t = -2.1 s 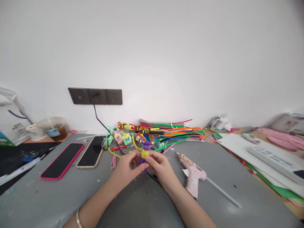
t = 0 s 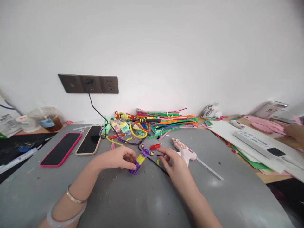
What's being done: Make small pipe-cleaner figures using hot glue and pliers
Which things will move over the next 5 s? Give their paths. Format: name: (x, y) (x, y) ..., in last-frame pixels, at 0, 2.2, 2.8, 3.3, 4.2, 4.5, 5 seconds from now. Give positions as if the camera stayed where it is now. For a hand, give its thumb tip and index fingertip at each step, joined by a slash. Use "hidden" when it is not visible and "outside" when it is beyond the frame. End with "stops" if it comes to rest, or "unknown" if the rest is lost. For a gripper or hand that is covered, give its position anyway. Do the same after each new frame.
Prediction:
purple and yellow pipe-cleaner figure: (140, 160) (148, 154) stops
short black pipe cleaner: (159, 155) hidden (152, 164) (151, 166) (150, 170) (154, 167) (152, 166)
right hand: (162, 156)/(156, 152) (158, 171)/(156, 179) (151, 165)/(153, 166) (150, 167)/(152, 169) (153, 167)/(154, 171) (155, 163)/(156, 166) (155, 164)/(153, 165)

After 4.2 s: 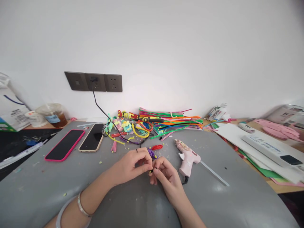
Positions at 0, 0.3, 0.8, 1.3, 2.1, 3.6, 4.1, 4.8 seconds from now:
short black pipe cleaner: (152, 170) (155, 168) (153, 167) (155, 167) (153, 167) (152, 160) (152, 165) (142, 143)
left hand: (152, 166)/(149, 171) (154, 169)/(150, 169) (154, 169)/(151, 169) (154, 167)/(152, 168) (152, 168)/(152, 172) (148, 160)/(152, 159) (150, 163)/(152, 165) (136, 143)/(138, 144)
right hand: (154, 167)/(156, 171) (156, 163)/(157, 167) (157, 164)/(155, 165) (158, 163)/(157, 170) (156, 164)/(155, 171) (160, 162)/(157, 160) (156, 165)/(154, 167) (154, 123)/(151, 121)

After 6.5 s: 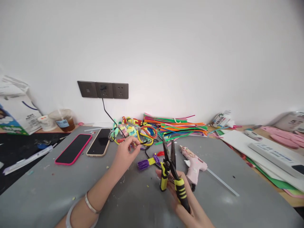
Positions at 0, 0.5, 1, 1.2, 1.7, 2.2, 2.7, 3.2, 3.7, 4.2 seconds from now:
black and yellow pliers: (172, 172) (169, 180) (166, 179) (165, 179) (166, 179) (167, 178) (163, 181) (166, 178) (176, 125) (146, 123)
short black pipe cleaner: (143, 142) (147, 147) (149, 151) (149, 152) (149, 151) (149, 150) (148, 151) (147, 149) hidden hidden
left hand: (139, 145)/(139, 147) (144, 151)/(140, 152) (145, 156)/(142, 156) (145, 156)/(142, 157) (145, 156)/(142, 158) (147, 154)/(142, 155) (147, 156)/(141, 157) (145, 151)/(141, 154) (135, 145)/(135, 148) (139, 151)/(139, 155)
right hand: (171, 194)/(167, 172) (171, 196)/(167, 194) (168, 199)/(165, 199) (168, 198)/(165, 197) (167, 196)/(164, 196) (166, 194)/(163, 196) (164, 199)/(163, 200) (162, 195)/(161, 194) (173, 137)/(173, 131) (148, 127)/(148, 120)

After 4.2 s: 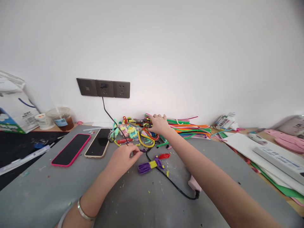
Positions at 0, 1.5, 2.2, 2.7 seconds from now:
purple and yellow pipe-cleaner figure: (151, 165) (142, 141) (152, 153) (154, 156)
pink hot glue gun: (195, 182) (205, 154) (190, 174) (184, 172)
left hand: (140, 153)/(140, 158) (148, 148)/(145, 146) (156, 162)/(154, 159) (158, 166)/(158, 160)
right hand: (149, 128)/(150, 120) (201, 173)/(206, 166) (182, 180)/(174, 183) (177, 179)/(172, 183)

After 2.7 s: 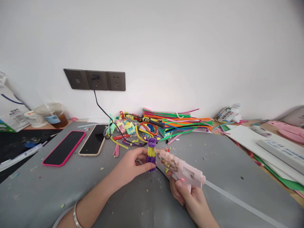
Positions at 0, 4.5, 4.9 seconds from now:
purple and yellow pipe-cleaner figure: (152, 154) (147, 147) (138, 137)
pink hot glue gun: (184, 171) hidden (208, 162)
left hand: (156, 164)/(156, 157) (152, 157)/(148, 155) (142, 144)/(140, 139)

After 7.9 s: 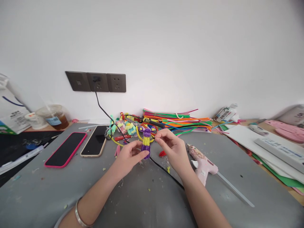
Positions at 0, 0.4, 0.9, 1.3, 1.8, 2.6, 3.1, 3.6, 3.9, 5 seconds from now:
purple and yellow pipe-cleaner figure: (146, 142) (148, 144) (148, 143) (148, 143) (148, 144) (149, 143) (145, 139) (168, 131) (165, 132) (160, 134)
left hand: (150, 151)/(149, 148) (150, 152)/(148, 149) (150, 152)/(148, 149) (151, 152)/(148, 149) (151, 153)/(149, 149) (151, 153)/(149, 149) (149, 149)/(139, 149) (132, 139)/(134, 140) (138, 140)/(141, 142) (141, 145)/(143, 148)
right hand: (156, 137)/(156, 140) (155, 139)/(154, 142) (156, 139)/(156, 139) (156, 139)/(156, 143) (156, 139)/(155, 144) (157, 139)/(157, 144) (151, 144)/(148, 144) (167, 136)/(164, 138) (164, 137)/(161, 138) (161, 140)/(156, 142)

